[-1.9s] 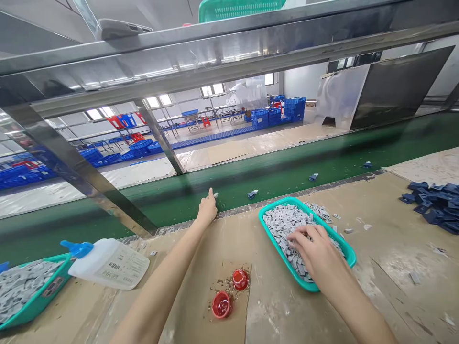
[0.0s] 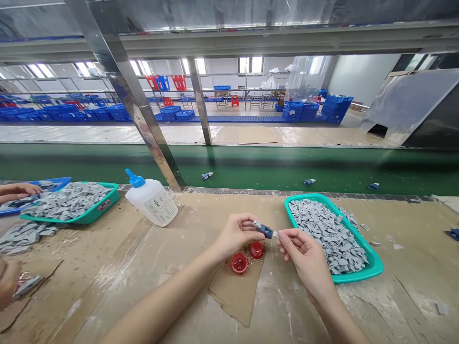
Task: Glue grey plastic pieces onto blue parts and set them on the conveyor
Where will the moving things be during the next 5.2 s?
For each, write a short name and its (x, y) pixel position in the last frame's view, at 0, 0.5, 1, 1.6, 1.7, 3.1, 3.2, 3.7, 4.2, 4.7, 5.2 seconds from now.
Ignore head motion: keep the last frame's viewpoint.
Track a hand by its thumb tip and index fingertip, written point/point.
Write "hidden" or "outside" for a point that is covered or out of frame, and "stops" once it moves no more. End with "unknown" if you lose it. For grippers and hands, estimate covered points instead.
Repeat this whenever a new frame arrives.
blue part with grey tip: (264, 229) (266, 235) (272, 237) (262, 217) (251, 208) (222, 177) stops
blue part with grey tip: (309, 182) (309, 182) (309, 182) (309, 182) (309, 182) (258, 176) (256, 178) (239, 195) (241, 197) (273, 219) (277, 222)
small grey plastic piece: hidden hidden hidden hidden (330, 223) (280, 234) (273, 238) (262, 245) (266, 242) (284, 229) (282, 232)
left hand: (268, 238)/(263, 227) (272, 245)/(268, 234) (277, 245)/(280, 237) (269, 218)/(274, 212) (256, 208)/(261, 205) (259, 179)/(257, 177) (257, 183)/(256, 180) (244, 198)/(241, 196) (250, 204)/(245, 199) (277, 237)/(264, 221) (283, 242)/(268, 224)
right hand: (280, 233)/(278, 237) (275, 236)/(276, 241) (277, 236)/(280, 240) (314, 221)/(303, 225) (335, 219)/(330, 221) (286, 236)/(282, 239) (277, 237)/(275, 242) (263, 243)/(264, 249) (268, 240)/(269, 246) (289, 229)/(286, 233) (286, 231)/(284, 236)

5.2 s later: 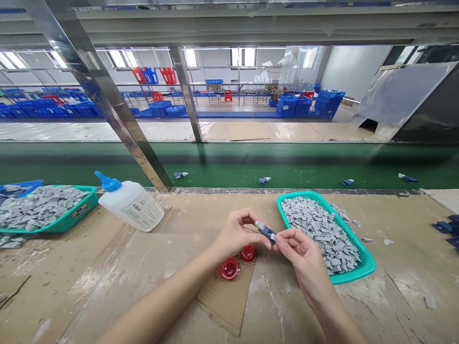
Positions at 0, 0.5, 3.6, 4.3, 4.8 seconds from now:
blue part with grey tip: (265, 231) (271, 234) (183, 176) (183, 176) hidden
blue part with grey tip: (264, 180) (264, 180) (226, 178) hidden hidden
blue part with grey tip: (348, 182) (348, 182) (348, 182) (348, 182) (262, 183)
left hand: (274, 248)/(259, 229) (277, 247)/(265, 234) (223, 186)/(225, 179) (254, 183)/(251, 183) (261, 180)/(260, 176)

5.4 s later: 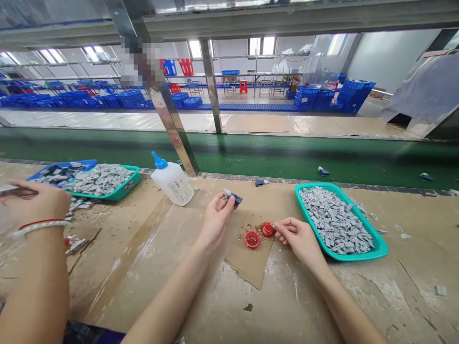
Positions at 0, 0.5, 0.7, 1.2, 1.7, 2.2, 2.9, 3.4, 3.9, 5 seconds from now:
blue part with grey tip: (232, 197) (243, 205) (247, 207) (264, 222) (266, 225) (271, 221) (250, 161) (239, 165) stops
blue part with grey tip: (323, 171) (323, 171) (323, 171) (323, 171) (323, 171) (323, 171) (323, 171) (267, 161) (243, 178) (278, 215)
small grey plastic piece: hidden hidden hidden hidden hidden hidden hidden (320, 201) (276, 224) (279, 220)
left hand: (235, 198)/(233, 193) (247, 206)/(243, 201) (250, 209)/(245, 204) (267, 227)/(260, 218) (270, 233)/(266, 223) (277, 230)/(277, 211) (257, 163)/(255, 160) (266, 160)/(263, 159) (240, 180)/(237, 175) (276, 226)/(269, 217)
right hand: (275, 223)/(276, 228) (271, 226)/(272, 232) (272, 225)/(274, 231) (276, 223)/(276, 229) (271, 226)/(274, 227) (291, 212)/(285, 216) (314, 201)/(312, 204) (323, 201)/(318, 203) (277, 220)/(276, 224) (283, 218)/(282, 224)

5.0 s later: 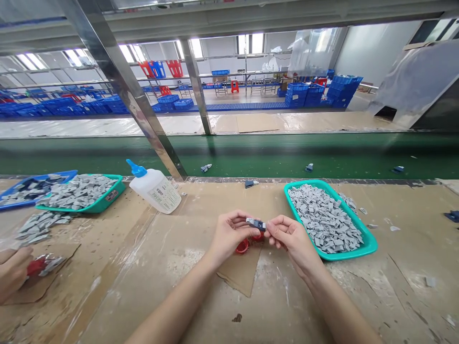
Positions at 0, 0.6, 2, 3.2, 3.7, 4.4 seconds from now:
blue part with grey tip: (255, 224) (265, 230) hidden (208, 166) stops
blue part with grey tip: (309, 167) (309, 167) (309, 167) (214, 212) (236, 230) (243, 241)
left hand: (262, 232)/(254, 222) (263, 236)/(261, 230) (253, 163)/(252, 156) (221, 215)/(216, 207) (246, 236)/(237, 228) (252, 247)/(247, 239)
right hand: (267, 223)/(268, 229) (265, 228)/(264, 230) (306, 213)/(303, 219) (259, 228)/(261, 231) (258, 229)/(259, 234) (252, 239)/(259, 241)

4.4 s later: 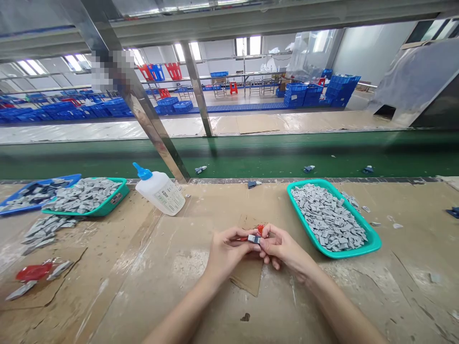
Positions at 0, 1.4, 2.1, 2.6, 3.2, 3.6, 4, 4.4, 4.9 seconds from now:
blue part with grey tip: (254, 239) (206, 170) (206, 170) (206, 170) (206, 170) (206, 170) (206, 170) (206, 170) hidden
blue part with grey tip: (309, 168) (309, 168) (274, 161) (244, 200) (263, 236) (268, 241) (291, 223) (255, 168) (236, 166)
small grey plastic piece: hidden (301, 206) (267, 226) (267, 226) (266, 236) hidden hidden hidden hidden
left hand: (259, 246)/(253, 239) (261, 167)/(262, 166) (265, 168)/(268, 164) (241, 208)/(235, 202) (264, 245)/(257, 235) (266, 247)/(264, 236) (270, 231)/(266, 209) (244, 179)/(244, 162) (260, 168)/(263, 159)
right hand: (259, 238)/(265, 240) (307, 205)/(302, 206) (269, 225)/(268, 227) (266, 223)/(270, 230) (268, 232)/(269, 239) (266, 236)/(270, 242) (276, 222)/(276, 229) (313, 206)/(311, 206) (310, 204)/(307, 208)

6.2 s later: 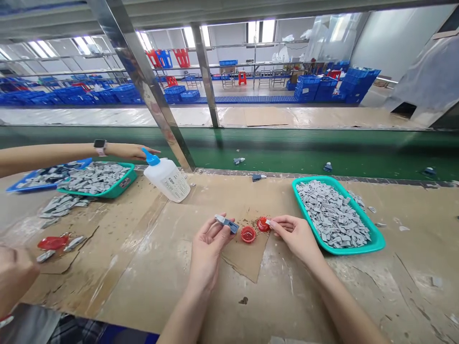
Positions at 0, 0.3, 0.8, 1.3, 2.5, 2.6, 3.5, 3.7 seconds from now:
blue part with grey tip: (227, 224) (236, 227) (250, 226) (260, 230) (247, 160) stops
blue part with grey tip: (328, 167) (328, 167) (328, 167) (328, 167) (328, 167) (320, 170) (236, 199) (240, 217)
small grey plastic piece: (268, 222) (268, 220) (260, 232) hidden hidden hidden hidden hidden
left hand: (229, 225)/(224, 215) (242, 229)/(235, 218) (257, 234)/(247, 222) (263, 240)/(256, 220) (274, 157)/(271, 154) (281, 158)/(278, 155) (231, 201)/(223, 193) (240, 221)/(229, 212)
right hand: (269, 221)/(270, 223) (270, 222)/(271, 224) (263, 232)/(263, 234) (262, 235)/(270, 236) (322, 200)/(319, 202) (321, 198)/(316, 200) (268, 219)/(268, 223) (271, 220)/(270, 223)

